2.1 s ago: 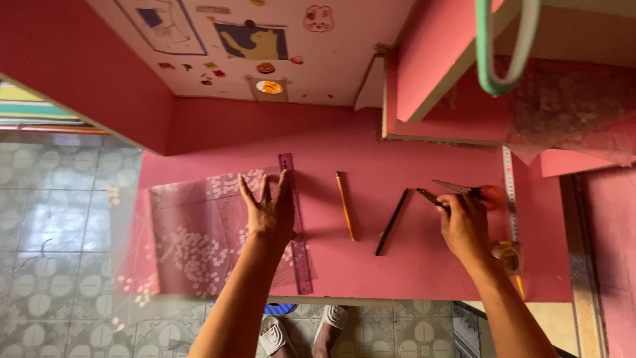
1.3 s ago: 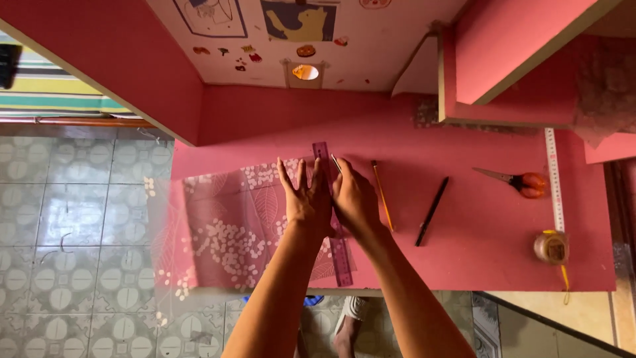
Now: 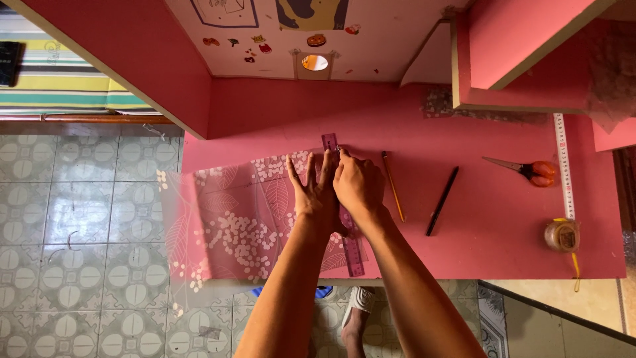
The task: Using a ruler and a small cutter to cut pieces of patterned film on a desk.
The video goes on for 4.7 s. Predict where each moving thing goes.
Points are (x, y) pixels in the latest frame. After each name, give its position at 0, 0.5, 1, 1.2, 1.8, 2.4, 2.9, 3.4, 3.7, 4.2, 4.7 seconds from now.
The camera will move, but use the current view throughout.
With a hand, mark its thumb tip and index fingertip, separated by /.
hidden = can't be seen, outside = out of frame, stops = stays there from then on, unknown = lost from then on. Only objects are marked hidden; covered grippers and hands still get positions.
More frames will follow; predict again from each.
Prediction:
slim dark metal cutter: (342, 155) (345, 162) (347, 174) (347, 179) (349, 196) (351, 206) (354, 222) (360, 244) (362, 254) (365, 268) (365, 272)
left hand: (339, 213)/(340, 161) (347, 236)/(337, 161) (345, 237)/(339, 161) (341, 226)/(338, 161) (332, 209)/(339, 164) (341, 227)/(335, 163) (338, 227)/(337, 164) (342, 237)/(335, 163) (345, 240)/(334, 162) (346, 240)/(335, 162) (336, 226)/(338, 164)
right hand: (344, 164)/(341, 153) (346, 170)/(344, 160) (346, 182)/(344, 172) (348, 194)/(345, 178) (335, 215)/(351, 207) (340, 220)/(355, 216) (355, 235)/(354, 226) (361, 257)/(360, 244) (363, 269)/(362, 256) (366, 283)/(364, 269) (366, 285)/(365, 272)

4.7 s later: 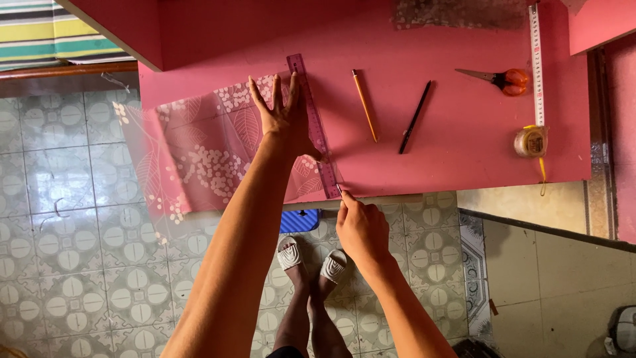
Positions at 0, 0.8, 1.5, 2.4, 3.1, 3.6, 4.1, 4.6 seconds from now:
translucent floral film sheet: (227, 149) (227, 149) (227, 167) (230, 165) (228, 165) stops
purple plastic ruler: (314, 126) (315, 127) (297, 130) (295, 129) (293, 126) stops
slim dark metal cutter: (342, 193) (364, 196) (357, 170) (335, 124) (335, 72) (321, 67) (313, 33) outside
thin clear film strip: hidden hidden hidden hidden (318, 95) (317, 89) (311, 61) (341, 41)
left hand: (310, 152)/(305, 86) (322, 163)/(303, 89) (307, 160)/(299, 119) (307, 158)/(296, 116) (306, 154)/(292, 110) stops
right hand: (342, 204)/(342, 194) (357, 197)/(361, 193) (344, 177)/(352, 178) (319, 140)/(334, 135) (331, 93)/(339, 90) (324, 83)/(326, 77) (319, 49)/(325, 45) (355, 17)/(361, 14)

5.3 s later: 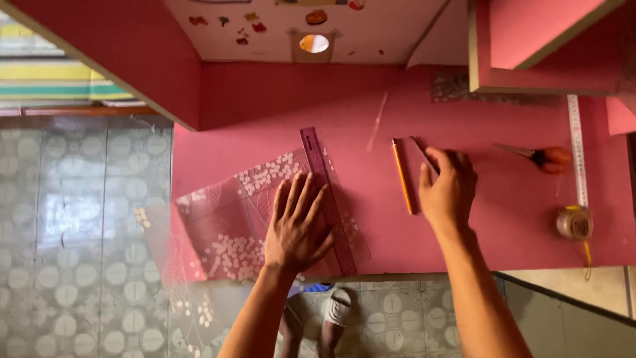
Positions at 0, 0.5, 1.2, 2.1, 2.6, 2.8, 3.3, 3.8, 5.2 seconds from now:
translucent floral film sheet: (256, 237) (256, 241) (359, 259) (371, 268) (309, 276) (294, 281) (274, 253) (277, 252) (280, 233)
purple plastic ruler: (328, 201) (307, 206) (267, 184) (259, 182) stops
left hand: (335, 229)/(326, 185) (317, 228)/(314, 199) (277, 220)/(278, 188) (214, 249)/(248, 228) (195, 276)/(193, 261) (174, 289)/(172, 273) (178, 292)/(176, 283) (180, 298)/(179, 293) (200, 290)/(210, 283)
right hand: (425, 167)/(429, 152) (349, 249)/(363, 228) (462, 278)/(456, 267) (489, 276)/(471, 268) (418, 264)/(405, 266) (401, 265)/(391, 274) (375, 235)/(387, 213) (372, 234)/(382, 218) (371, 224)/(388, 224)

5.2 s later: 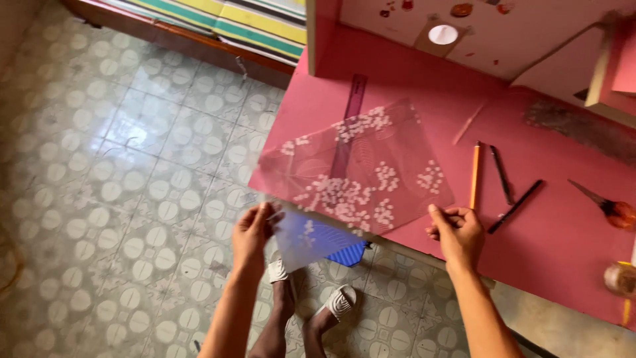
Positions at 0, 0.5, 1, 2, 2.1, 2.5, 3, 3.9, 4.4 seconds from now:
translucent floral film sheet: (348, 184) (343, 205) (379, 208) (398, 195) (399, 196) (386, 196) (346, 197) (356, 177) (356, 178)
purple plastic ruler: (347, 137) (347, 137) (347, 137) (321, 149) (309, 161) (289, 152) (360, 166) (336, 142) (337, 152)
left hand: (265, 204)/(272, 204) (280, 261)/(279, 262) (374, 294)/(371, 293) (315, 203)/(328, 166) (315, 239)/(313, 177) (295, 217)/(296, 184) (343, 203)/(361, 183) (327, 188)/(335, 147) (333, 161)/(342, 117)
right hand: (431, 207)/(445, 213) (440, 205)/(444, 210) (379, 215)/(403, 182) (402, 205)/(425, 174) (401, 205)/(425, 174) (386, 204)/(401, 175) (367, 216)/(372, 185) (369, 169)/(378, 141) (369, 177)/(377, 144)

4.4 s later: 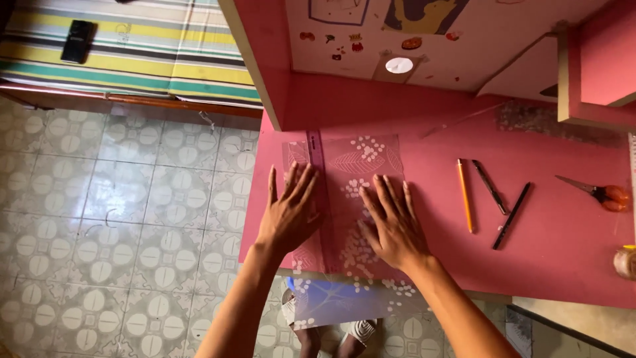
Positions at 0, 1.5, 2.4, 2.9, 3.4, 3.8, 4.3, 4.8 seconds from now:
translucent floral film sheet: (348, 229) (364, 222) stops
purple plastic ruler: (323, 202) (338, 196) stops
left hand: (321, 215)/(320, 171) (337, 203)/(334, 164) (346, 202)/(342, 164) stops
right hand: (360, 224)/(361, 189) (347, 226)/(362, 181) stops

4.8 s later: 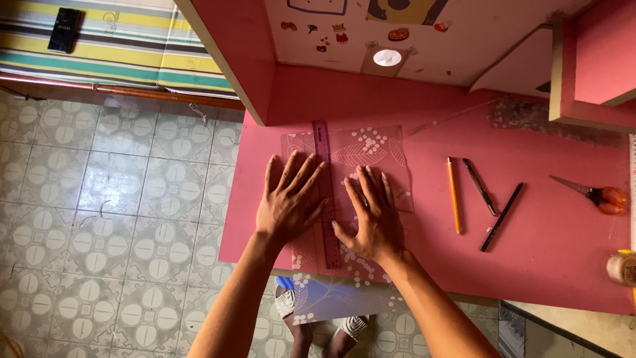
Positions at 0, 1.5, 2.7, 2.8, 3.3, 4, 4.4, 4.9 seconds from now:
black pen: (501, 217) (501, 217) (375, 229) (375, 226) (372, 222) (353, 131) (375, 203) (364, 214)
left hand: (329, 201)/(325, 162) (335, 223)/(328, 166) (328, 219)/(326, 166) (326, 211)/(326, 165) (326, 217)/(326, 163) (316, 202)/(329, 166) (321, 202)/(327, 169) (323, 201)/(328, 165)
right hand: (335, 224)/(346, 181) (482, 188)/(494, 173) (341, 206)/(337, 204) (342, 212)/(341, 212) (344, 213)/(342, 213) (332, 129)/(331, 133) (347, 183)/(347, 184) (341, 201)/(342, 202)

